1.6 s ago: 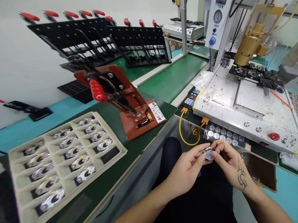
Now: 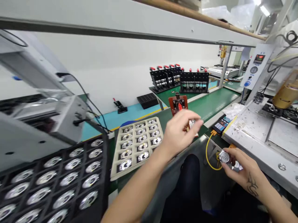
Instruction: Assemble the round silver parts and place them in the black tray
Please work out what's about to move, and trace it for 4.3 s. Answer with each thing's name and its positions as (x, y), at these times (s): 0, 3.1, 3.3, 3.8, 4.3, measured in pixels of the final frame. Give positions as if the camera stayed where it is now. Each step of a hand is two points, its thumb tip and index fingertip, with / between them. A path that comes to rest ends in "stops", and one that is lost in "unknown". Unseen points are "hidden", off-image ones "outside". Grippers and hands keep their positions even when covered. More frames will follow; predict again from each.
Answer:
silver watch case: (224, 156) (184, 132) stops
silver watch case: (143, 156) (143, 156) (142, 158) (177, 150) (243, 155)
left hand: (202, 125)/(202, 125) (109, 170)/(115, 168) (143, 160)/(137, 162) (171, 149)/(175, 152) (240, 154)/(248, 154)

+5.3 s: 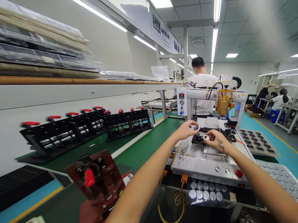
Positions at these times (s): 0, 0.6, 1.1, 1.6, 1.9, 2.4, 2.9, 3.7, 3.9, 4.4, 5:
silver watch case: (196, 128) (177, 148) (193, 177) (216, 204) (216, 202) (219, 197) (195, 205) (182, 216) (182, 215) (183, 218) (185, 217)
silver watch case: (206, 138) (200, 138) (201, 128) stops
round silver case back: hidden hidden hidden (222, 195) (221, 196) (237, 205) (209, 205) (203, 213) (205, 218) outside outside
left hand: (198, 132)/(199, 127) (180, 155)/(179, 144) (192, 188)/(192, 176) (218, 219)/(221, 206) (217, 218)/(221, 206) (221, 212)/(221, 199) (199, 213)/(197, 201) (185, 222)/(190, 206) outside/(191, 206) outside/(192, 212) outside/(194, 211)
right hand: (205, 140)/(207, 137) (198, 138)/(200, 138) (254, 167)/(260, 169) (223, 195)/(219, 191) (223, 199)/(219, 196) (237, 204)/(236, 204) (210, 200)/(212, 205) (204, 207)/(209, 218) (207, 212)/(211, 221) outside outside

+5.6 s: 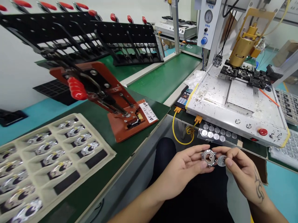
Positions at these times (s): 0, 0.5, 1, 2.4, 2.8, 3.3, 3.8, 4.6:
silver watch case: (209, 157) (207, 157) (205, 156) (206, 156) (206, 157) (206, 156) (205, 156) (202, 150)
round silver case back: (222, 161) (209, 159) (219, 160) (217, 155) (219, 157) (210, 157) (206, 157) (202, 150)
left hand: (210, 164)/(211, 146) (207, 157)/(210, 147) (202, 154)/(207, 146) (204, 156)/(207, 146) (204, 154)/(208, 147) (206, 156)/(209, 147) (206, 157)/(209, 148) (200, 153)/(203, 137)
right hand: (225, 159)/(227, 164) (211, 156)/(215, 162) (221, 157)/(224, 163) (220, 153)/(221, 158) (222, 155)/(223, 161) (213, 154)/(215, 160) (209, 155)/(211, 160) (204, 152)/(203, 150)

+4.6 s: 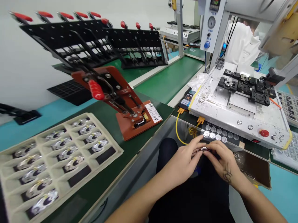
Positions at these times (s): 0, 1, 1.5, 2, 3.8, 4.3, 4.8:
silver watch case: (204, 149) (195, 144) (182, 124) (159, 118) (138, 122) stops
silver watch case: (44, 202) (44, 202) (44, 202) (44, 202) (44, 202) (44, 202) (14, 205)
round silver case back: (204, 149) (194, 144) (182, 125) (158, 119) hidden hidden hidden
left hand: (203, 152)/(205, 137) (195, 146)/(194, 148) (124, 92)/(104, 109) (80, 94)/(86, 103) unknown
right hand: (206, 151)/(205, 150) (196, 153)/(193, 137) (181, 132)/(180, 119) (156, 124)/(155, 115) unknown

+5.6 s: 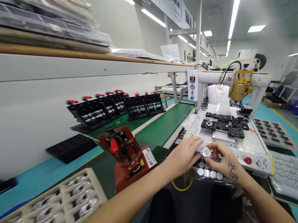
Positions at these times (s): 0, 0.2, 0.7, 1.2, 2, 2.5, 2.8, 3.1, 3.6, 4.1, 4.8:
silver watch case: (209, 124) (208, 123) (208, 117) (189, 129) (200, 171) (217, 181) (217, 179) (219, 178) (194, 184) (187, 187) (188, 190)
silver watch case: (206, 152) (231, 141) (229, 127) (209, 124) (212, 113) (212, 113) (212, 113) (212, 113) (212, 113) (212, 113) hidden
round silver case back: hidden hidden hidden hidden hidden (221, 173) (228, 178) (235, 182) (205, 180) (196, 188) (187, 190)
left hand: (199, 152)/(205, 145) (207, 126)/(208, 119) (211, 120)/(209, 116) (190, 134)/(190, 126) (201, 177)/(200, 167) (216, 190)/(220, 180) (216, 189)/(219, 179) (219, 187)/(220, 177) (197, 189)/(196, 178) (184, 187)/(190, 178) (186, 189)/(192, 180)
right hand: (206, 158)/(207, 149) (231, 146)/(232, 139) (228, 130)/(230, 126) (207, 126)/(210, 125) (265, 161)/(273, 164) (222, 175)/(220, 173) (224, 186)/(221, 188) (236, 184)/(236, 184) (205, 178)/(210, 182) (199, 183)/(204, 193) (193, 187)/(196, 194)

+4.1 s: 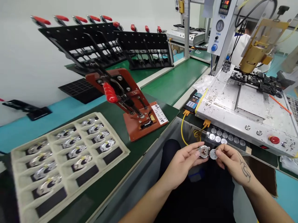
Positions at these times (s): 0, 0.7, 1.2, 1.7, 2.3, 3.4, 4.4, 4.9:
silver watch case: (204, 152) (205, 154) (204, 152) (201, 148) (195, 149) (159, 119) (141, 127) (141, 127)
round silver case back: (213, 154) (205, 155) (204, 152) (201, 149) (195, 151) (156, 120) (135, 126) hidden
red toggle press handle: (110, 93) (110, 93) (110, 93) (110, 93) (110, 93) (110, 93) (110, 93) (123, 92)
left hand: (202, 151)/(205, 143) (204, 154)/(207, 145) (204, 156)/(207, 145) (202, 152)/(202, 149) (196, 150)/(195, 148) (135, 124)/(136, 126) unknown
right hand: (216, 150)/(217, 157) (209, 152)/(211, 158) (207, 154)/(208, 150) (203, 149)/(204, 150) (198, 154)/(192, 144) (160, 124)/(158, 116) (131, 81)/(147, 96) unknown

